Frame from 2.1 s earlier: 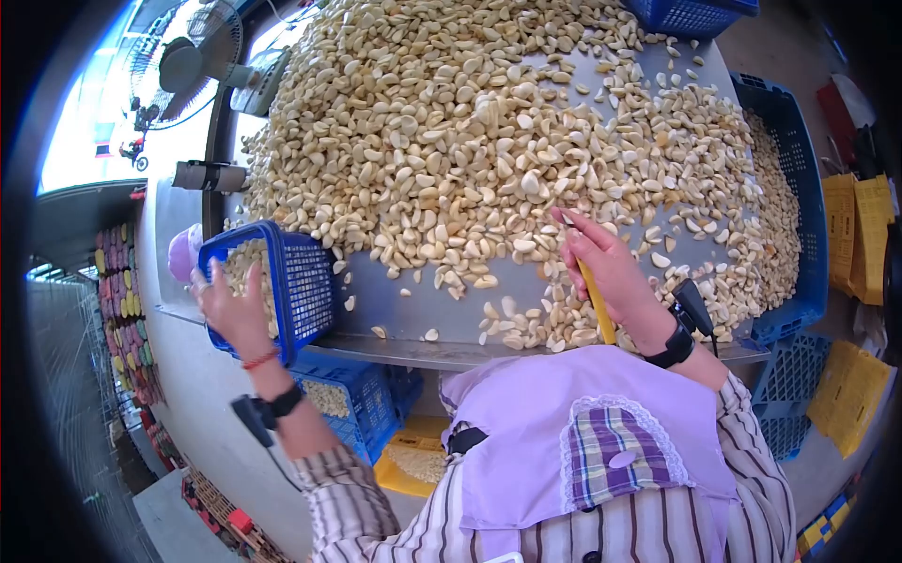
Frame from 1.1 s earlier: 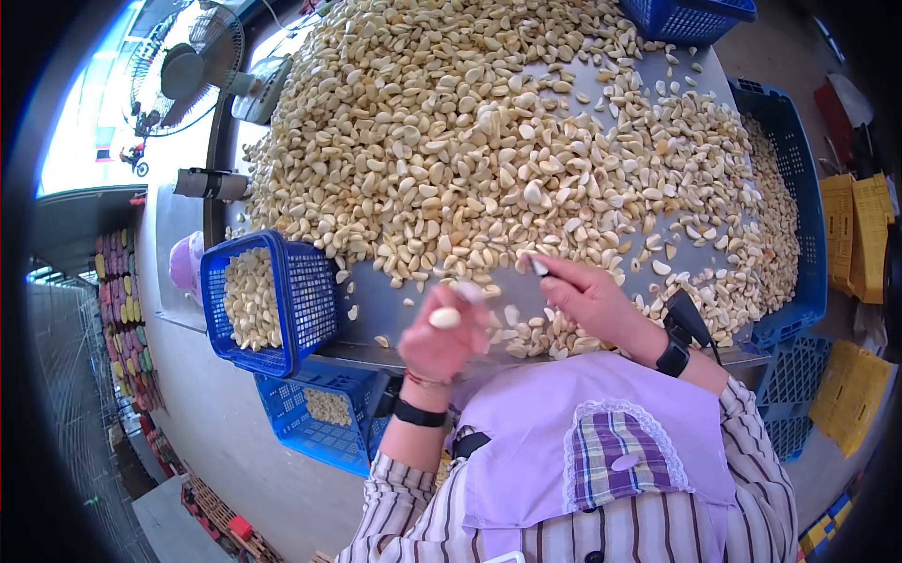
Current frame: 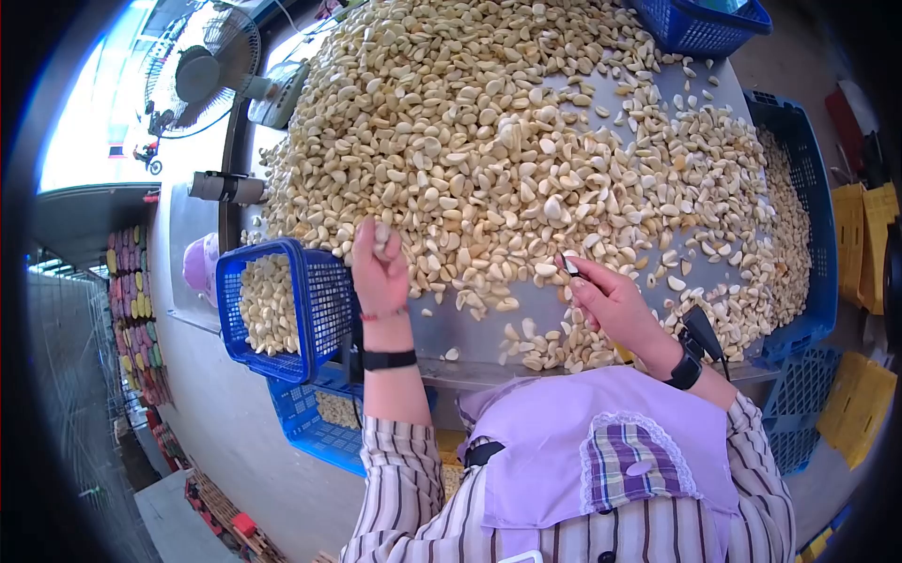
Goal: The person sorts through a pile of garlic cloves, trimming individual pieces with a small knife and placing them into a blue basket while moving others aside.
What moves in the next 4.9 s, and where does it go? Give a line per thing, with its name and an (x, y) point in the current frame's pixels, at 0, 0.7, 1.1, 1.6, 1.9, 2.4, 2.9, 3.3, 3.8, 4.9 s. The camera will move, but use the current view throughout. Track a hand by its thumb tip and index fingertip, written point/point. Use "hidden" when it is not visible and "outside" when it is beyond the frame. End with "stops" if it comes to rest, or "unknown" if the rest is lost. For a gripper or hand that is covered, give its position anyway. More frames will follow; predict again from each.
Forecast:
small knife with yellow handle: (593, 305) (600, 298) (600, 301) (586, 289) (580, 294) (606, 303) (592, 285) (593, 275) (616, 282) (598, 306)
handful of peeled garlic cloves: (383, 239) (410, 240) (428, 190) (481, 261) (521, 287) (434, 194) (523, 239) (537, 255) (229, 300) hidden
left hand: (363, 227)/(373, 212) (383, 216)/(406, 211) (438, 193)/(429, 190) (485, 265)/(489, 249) (534, 294)/(530, 280) (447, 193)/(433, 183) (519, 243)/(516, 238) (547, 259)/(537, 252) (217, 290)/(223, 279) (384, 264)/(383, 248)
right hand: (574, 286)/(563, 263) (582, 276)/(574, 253) (585, 279)/(575, 256) (566, 297)/(557, 253) (566, 302)/(550, 257) (593, 266)/(576, 238) (572, 290)/(571, 236) (580, 280)/(569, 234) (610, 242)/(593, 216) (584, 270)/(567, 254)

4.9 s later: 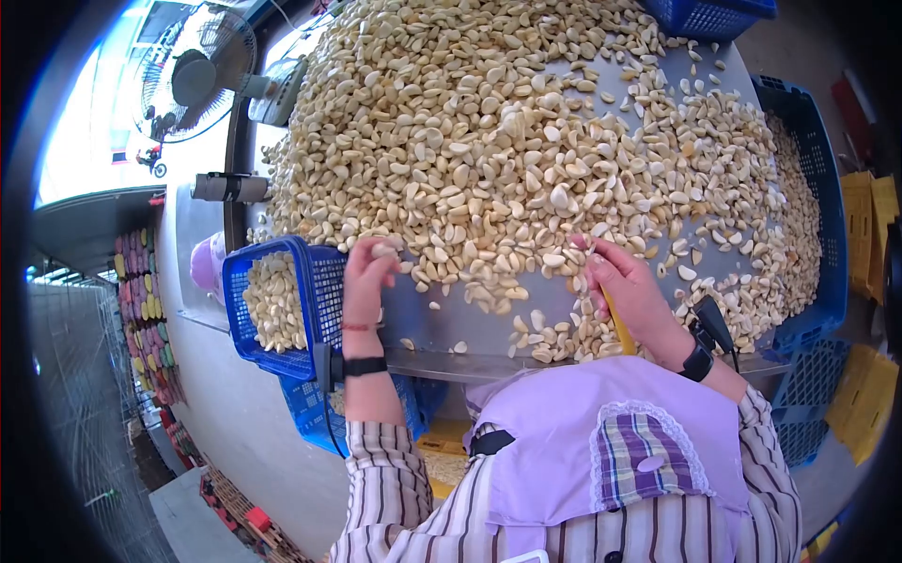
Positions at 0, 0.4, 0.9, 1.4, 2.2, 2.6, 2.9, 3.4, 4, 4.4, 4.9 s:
small knife with yellow handle: (607, 298) (604, 299) (603, 300) (590, 302) (606, 304) (586, 308) (588, 306) (620, 300) (606, 304) (600, 304) (589, 298)
handful of peeled garlic cloves: (383, 251) (401, 269) (407, 277) (475, 294) (425, 262) (507, 293) (533, 299) (270, 326) hidden hidden hidden
handful of peeled garlic cloves: hidden hidden hidden hidden hidden hidden hidden hidden (443, 272) (454, 254) (520, 276)
left hand: (389, 258)/(388, 243) (403, 274)/(397, 260) (420, 268)/(412, 266) (478, 300)/(486, 287) (434, 256)/(424, 255) (508, 296)/(501, 291) (540, 308)/(530, 299) (255, 323)/(258, 312) (436, 293)/(435, 283) (465, 254)/(457, 250) (515, 283)/(513, 268)
right hand: (592, 262)/(575, 244) (590, 261)/(571, 244) (588, 263)/(570, 246) (568, 311)/(554, 265) (585, 288)/(568, 259) (569, 323)/(552, 267) (572, 318)/(547, 273) (602, 269)/(578, 236) (584, 279)/(572, 252) (579, 283)/(564, 260) (572, 313)/(560, 257)

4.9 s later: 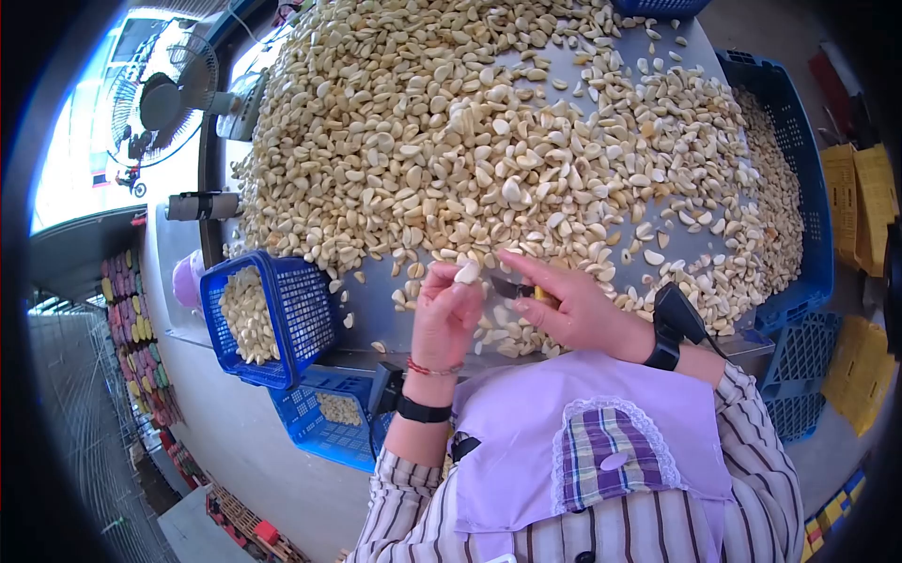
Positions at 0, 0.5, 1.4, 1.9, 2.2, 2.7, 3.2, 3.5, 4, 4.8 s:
small knife with yellow handle: (537, 293) (537, 294) (544, 283) (551, 286) (560, 279) (546, 286) (563, 276) (571, 270) (558, 276) (581, 286)
handful of peeled garlic cloves: (467, 274) (481, 277) (461, 264) (342, 232) (386, 242) (494, 271) (403, 216) (429, 176) (481, 238) (517, 277)
left hand: (462, 282)/(459, 268) (496, 291)/(489, 283) (464, 271)/(460, 257) (329, 215)/(338, 207) (358, 204)/(350, 209) (496, 274)/(485, 271) (386, 195)/(408, 187) (430, 169)/(420, 174) (472, 241)/(482, 231) (488, 284)/(512, 281)
right hand: (519, 309)/(505, 252) (522, 312)/(500, 260) (523, 293)/(512, 242) (531, 273)/(515, 245) (542, 267)/(527, 239) (527, 304)/(510, 246) (545, 263)/(524, 228) (551, 262)/(532, 227) (536, 292)/(526, 231) (557, 272)/(544, 228)

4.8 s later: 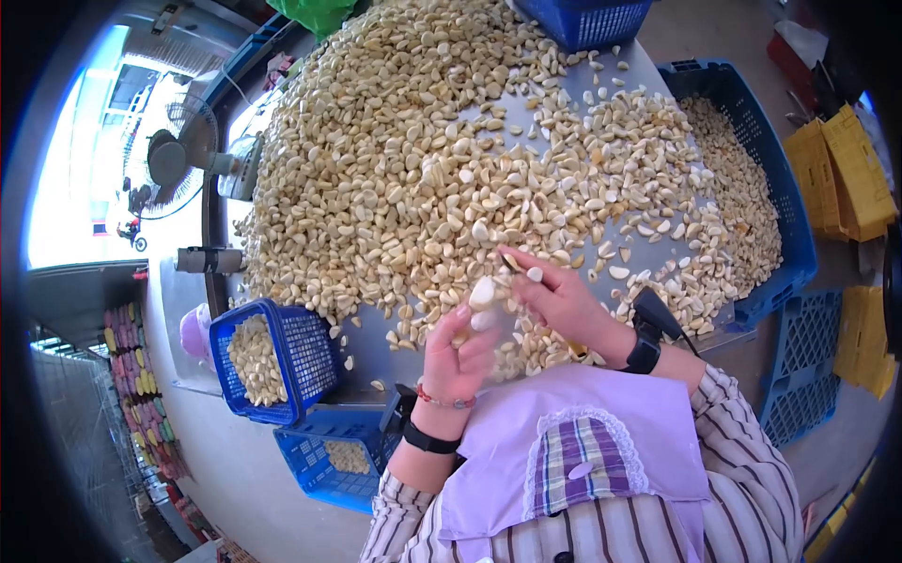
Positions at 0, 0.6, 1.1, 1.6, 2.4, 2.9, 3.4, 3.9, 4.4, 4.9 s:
small knife with yellow handle: (540, 301) (541, 278) (525, 289) (512, 298) (562, 292) (565, 311) (547, 304) (531, 315) (592, 276) (555, 280)
handful of peeled garlic cloves: (482, 300) (255, 355) hidden hidden hidden hidden hidden hidden hidden hidden
handful of peeled garlic cloves: hidden hidden hidden hidden hidden (416, 271) (431, 284) (486, 313) (499, 283) (512, 254)
left hand: (459, 308)/(479, 303) (250, 359)/(247, 351) unknown

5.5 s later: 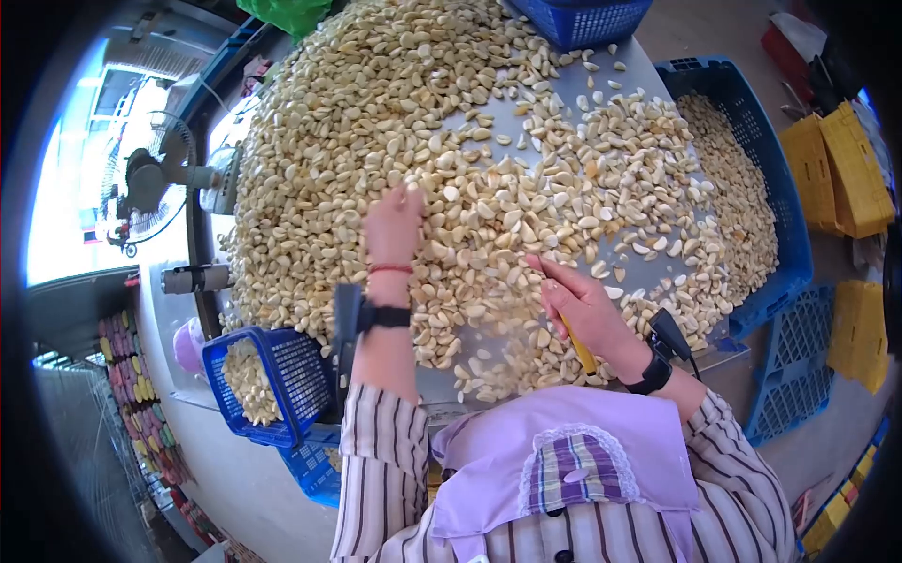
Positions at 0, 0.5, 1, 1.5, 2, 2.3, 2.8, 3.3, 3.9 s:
small knife with yellow handle: (564, 318) (569, 312) (570, 317) (563, 316) (531, 337) (572, 312) (569, 316) (557, 319) (540, 325)
handful of peeled garlic cloves: (409, 190) (373, 215) (333, 245) (426, 252) (482, 325) (461, 338) (435, 234) (405, 261) (463, 348)
left hand: (411, 193)/(407, 191) (357, 220)/(342, 215) (318, 236)/(341, 221) (429, 268)/(430, 260) (490, 340)/(484, 332) (458, 348)/(471, 348) (436, 235)/(429, 233) (408, 260)/(399, 249) (462, 340)/(472, 337)
right hand: (548, 286)/(530, 261) (555, 276)/(538, 254) (553, 277)/(536, 259) (543, 295)/(531, 266) (514, 355)/(497, 293) (549, 286)/(536, 255) (547, 286)/(535, 257) (534, 294)/(524, 266) (517, 331)/(502, 294)

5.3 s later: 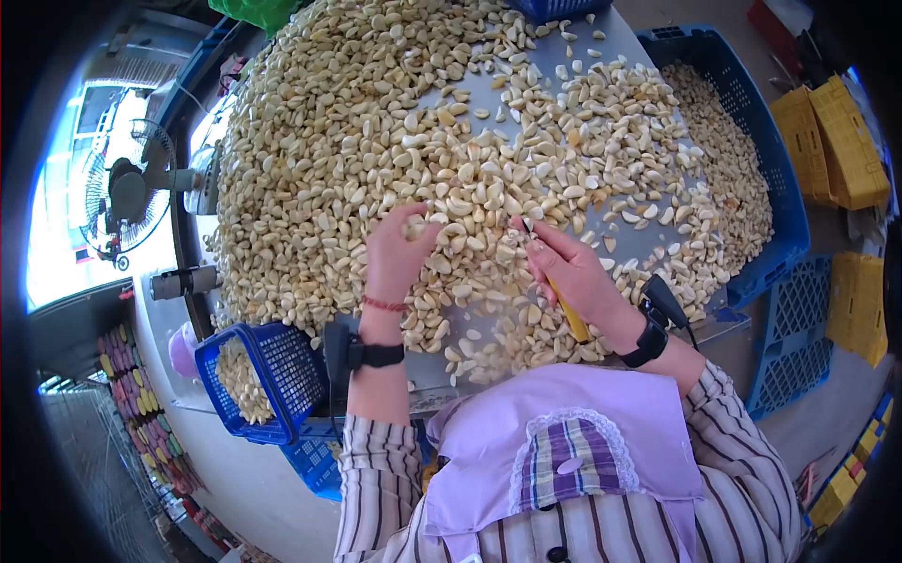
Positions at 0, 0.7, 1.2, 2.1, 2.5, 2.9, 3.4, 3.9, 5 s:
small knife with yellow handle: (555, 284) (547, 295) (513, 304) (542, 309) (547, 310) (500, 329) (524, 331) (530, 322) (528, 320)
handful of peeled garlic cloves: (416, 225) (429, 232) (461, 315) hidden hidden hidden hidden hidden hidden
handful of peeled garlic cloves: hidden hidden hidden hidden hidden (428, 329) (355, 353) hidden (372, 343)
left hand: (433, 225)/(422, 212) (447, 230)/(444, 222) (462, 288)/(470, 279) (220, 361)/(200, 363) (413, 314)/(415, 301) (424, 334)/(412, 334) (352, 372)/(349, 360) (377, 335)/(377, 330) (388, 332)/(386, 328)
right hand: (533, 249)/(517, 226) (523, 276)/(513, 244) (491, 321)/(489, 256) (521, 267)/(508, 241) (524, 271)/(515, 244) (481, 345)/(464, 294) (489, 314)/(470, 284) (503, 290)/(484, 269) (498, 296)/(487, 273)

